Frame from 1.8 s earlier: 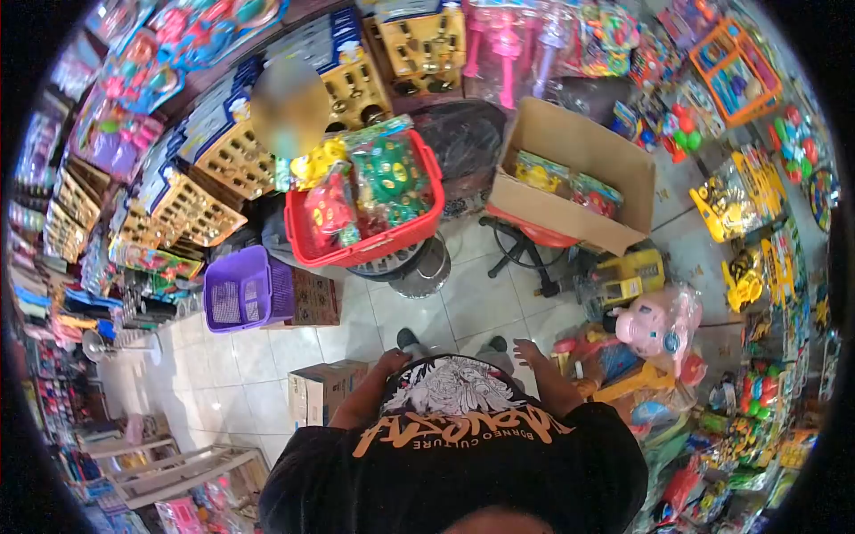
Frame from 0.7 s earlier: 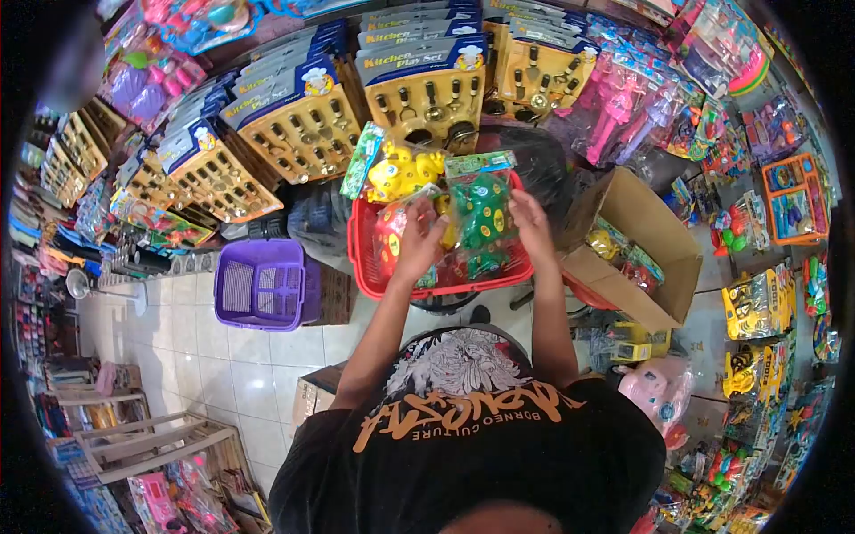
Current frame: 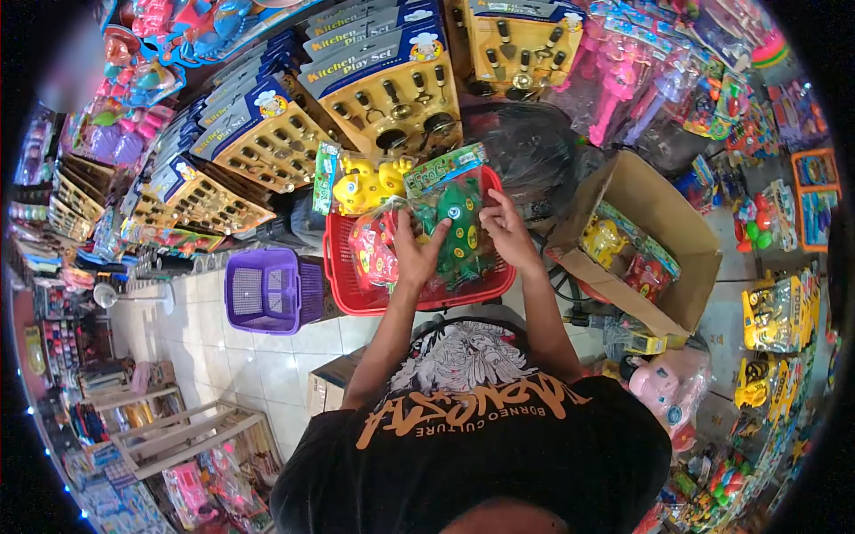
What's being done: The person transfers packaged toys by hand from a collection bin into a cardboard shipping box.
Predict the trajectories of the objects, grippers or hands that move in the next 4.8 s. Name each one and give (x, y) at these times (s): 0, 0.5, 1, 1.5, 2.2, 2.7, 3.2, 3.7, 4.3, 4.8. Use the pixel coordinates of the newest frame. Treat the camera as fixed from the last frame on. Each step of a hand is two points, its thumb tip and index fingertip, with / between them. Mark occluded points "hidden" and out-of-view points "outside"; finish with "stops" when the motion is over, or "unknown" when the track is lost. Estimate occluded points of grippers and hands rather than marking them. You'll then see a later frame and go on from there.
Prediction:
green toy frog in plastic bag: (452, 224) (398, 239) (311, 256) (297, 256) (323, 228) (398, 212) (420, 255) (439, 301) hidden hidden
yellow toy frog in plastic bag: (365, 183) (365, 183) (356, 184) (354, 182) (433, 180) (482, 219) (491, 260) (470, 337) (541, 367) (655, 345)
left hand: (446, 222)/(425, 200) (377, 257)/(355, 232) (296, 286)/(292, 271) (282, 287)/(281, 273) (295, 256)/(296, 240) (385, 233)/(381, 214) (441, 282)/(426, 260) (447, 385)/(433, 332) (517, 393)/(516, 355) (653, 368)/(651, 326)
right hand: (481, 218)/(490, 194) (416, 226)/(423, 187) (358, 188)/(363, 139) (361, 203)/(361, 164) (447, 173)/(462, 148) (520, 211)/(530, 181) (533, 257)/(516, 214) (490, 364)/(499, 298) (565, 409)/(587, 356) (675, 371)/(693, 347)

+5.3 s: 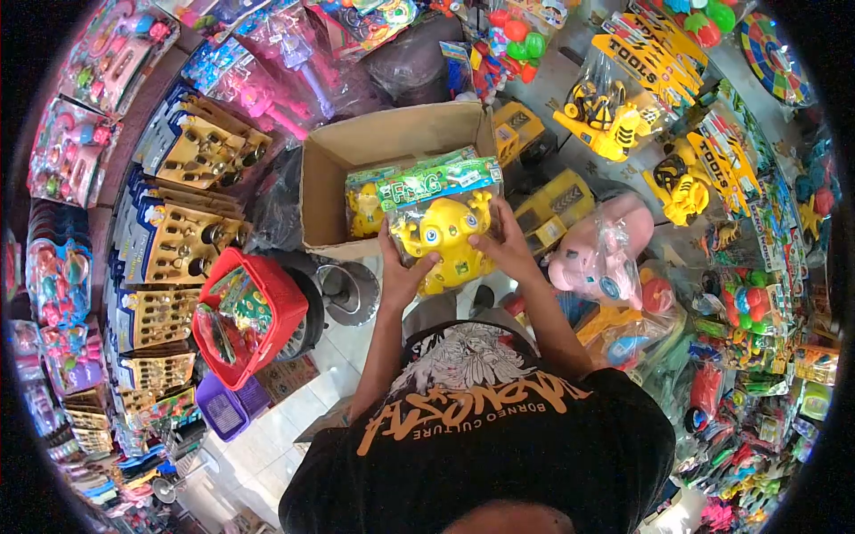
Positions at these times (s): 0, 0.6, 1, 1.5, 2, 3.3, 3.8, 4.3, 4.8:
yellow toy frog in plastic bag: (448, 230) (435, 167) (446, 187) (446, 183) (451, 188) (448, 181) stops
left hand: (437, 254)/(393, 216) (420, 169)/(414, 159) (436, 196)/(431, 183) (441, 199)/(415, 174) (437, 208)/(421, 182) (411, 349)/(407, 345) (385, 388)/(380, 382) (336, 398)/(343, 395) (317, 404)/(325, 402)
right hand: (472, 236)/(485, 198) (445, 160)/(460, 149) (446, 175)/(473, 170) (436, 192)/(460, 171) (433, 185)/(466, 167) (468, 372)/(468, 364) (464, 347)/(469, 342) (415, 361)/(416, 354) (342, 380)/(349, 376)

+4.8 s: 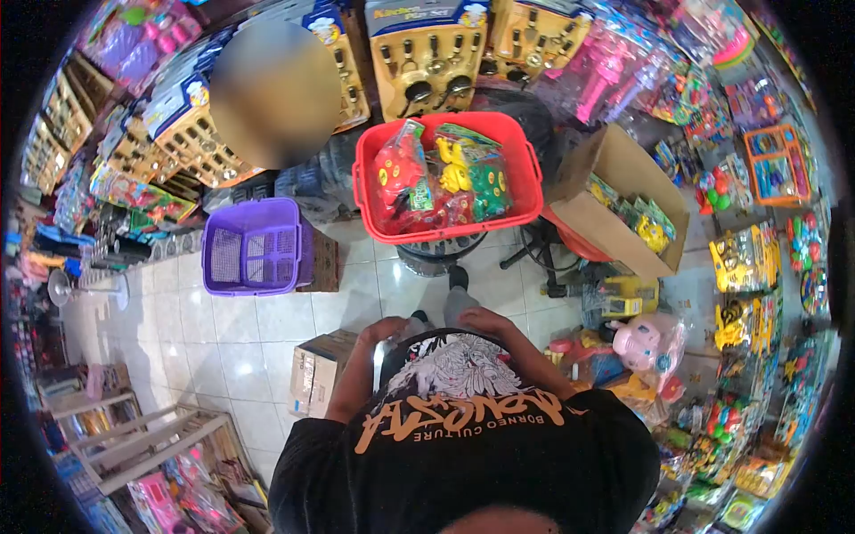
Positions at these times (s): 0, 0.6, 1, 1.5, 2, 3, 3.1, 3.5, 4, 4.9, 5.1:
red toy frog in plastic bag: (401, 171) (398, 165) (401, 164) (402, 172) (414, 169) (449, 185) (456, 186) (489, 166) (498, 174) (478, 212) (478, 226)
red toy frog in plastic bag: hidden hidden hidden hidden hidden hidden hidden (414, 180) (408, 192) (396, 201) (408, 234)
left hand: (407, 322)/(407, 326) (378, 178)/(382, 171) (391, 180)/(398, 177) (387, 178)/(376, 172) (408, 172)/(399, 159) (437, 156)/(422, 136) (443, 154)/(430, 132) (397, 154)/(388, 144) (436, 219)/(413, 182) (335, 207)/(353, 193) (358, 222)/(380, 207)
right hand: (461, 314)/(461, 315) (419, 175)/(424, 160) (412, 179)/(428, 157) (437, 161)/(428, 153) (464, 177)/(463, 157) (479, 171)/(486, 145) (479, 170)/(490, 142) (524, 142)/(539, 123) (536, 150)/(545, 137) (520, 180)/(515, 166) (519, 192)/(510, 178)

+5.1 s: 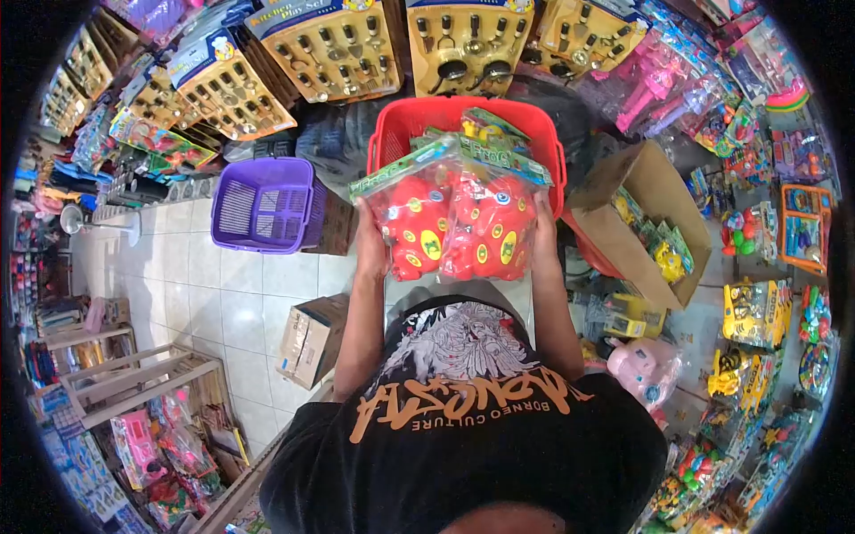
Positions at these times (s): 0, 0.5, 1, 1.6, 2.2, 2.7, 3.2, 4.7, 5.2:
red toy frog in plastic bag: (490, 220) (505, 273) (613, 307) (667, 303) (660, 215) (618, 206) (634, 211) (630, 204) (630, 204)
red toy frog in plastic bag: (412, 219) (453, 262) (591, 280) hidden hidden hidden hidden hidden hidden
left hand: (362, 199)/(389, 186) (450, 242)/(444, 220) (596, 324)/(598, 261) (664, 302)/(659, 261) (658, 196)/(655, 192) (604, 188)/(594, 181) (629, 218)/(641, 193) (508, 302)/(501, 300) (491, 319)/(483, 317)
right hand: (537, 195)/(531, 178) (562, 254)/(563, 234) (649, 306)/(651, 287) (694, 309)/(693, 303) (681, 224)/(681, 222) (646, 214)/(647, 216) (652, 228)/(660, 226) (556, 364)/(551, 365) (555, 329)/(552, 330)

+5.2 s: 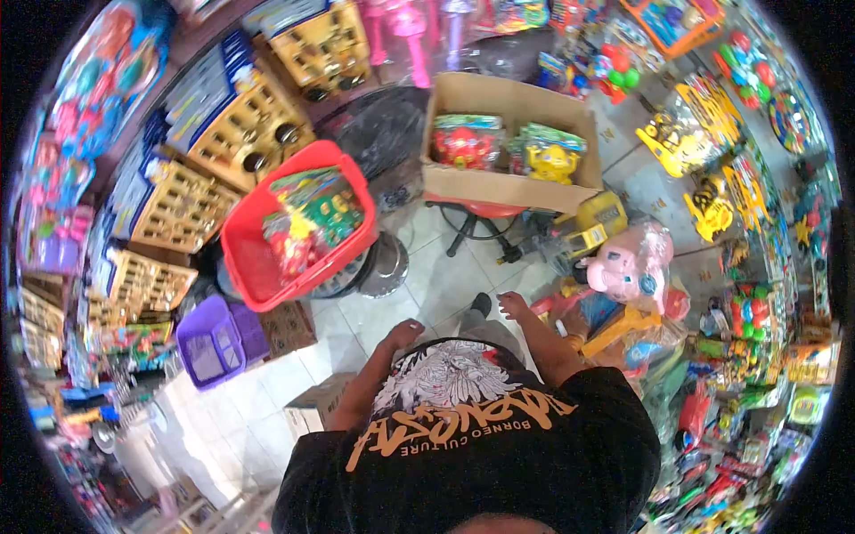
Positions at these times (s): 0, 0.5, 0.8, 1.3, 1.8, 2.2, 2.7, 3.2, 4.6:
green toy frog in plastic bag: (333, 210) (333, 210) (333, 210) (333, 210) (320, 211) (282, 206) (295, 189) (312, 179) (367, 151)
left hand: (422, 328)/(419, 329) (351, 362)/(353, 363) (329, 335)/(341, 329) (307, 220)/(301, 215) (303, 211)/(306, 216) (252, 220)/(260, 210) (286, 221)/(280, 210) (308, 211)/(304, 199) (292, 213)/(278, 211)
right hand: (492, 298)/(495, 299) (417, 321)/(417, 320) (379, 266)/(372, 271) (330, 195)/(335, 190) (321, 191)/(330, 174) (307, 196)/(326, 164) (313, 181)/(314, 162) (334, 186)/(343, 147) (393, 152)/(396, 142)

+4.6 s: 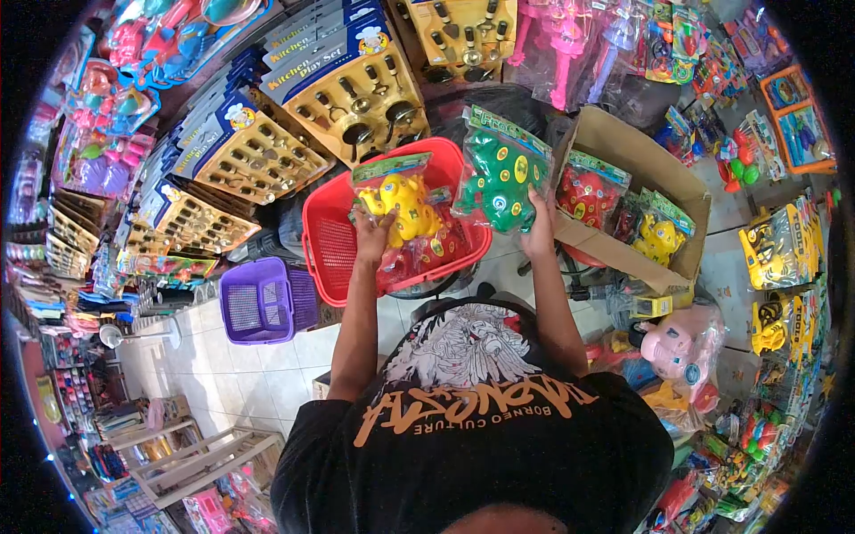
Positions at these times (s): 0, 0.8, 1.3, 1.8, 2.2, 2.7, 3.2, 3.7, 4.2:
green toy frog in plastic bag: (502, 175) (451, 244) (511, 307) (582, 332) (621, 344) (642, 331) (671, 262) (678, 227) (665, 232)
yellow toy frog in plastic bag: (397, 202) (361, 256) (431, 298) (541, 314) (604, 319) (626, 310) (639, 230) (611, 177) (613, 192)
left hand: (396, 211)/(379, 203) (354, 277)/(354, 254) (418, 315)/(421, 286) (539, 330)/(543, 307) (604, 327)/(608, 310) (630, 312)/(633, 305) (640, 220)/(640, 221) (596, 166)/(590, 157) (596, 180)/(589, 155)
right hand: (534, 191)/(534, 175) (484, 258)/(490, 238) (541, 337)/(544, 312) (608, 366)/(612, 347) (639, 373)/(645, 356) (663, 355)/(663, 338) (693, 283)/(694, 273) (701, 244)/(700, 238) (687, 245)/(700, 239)

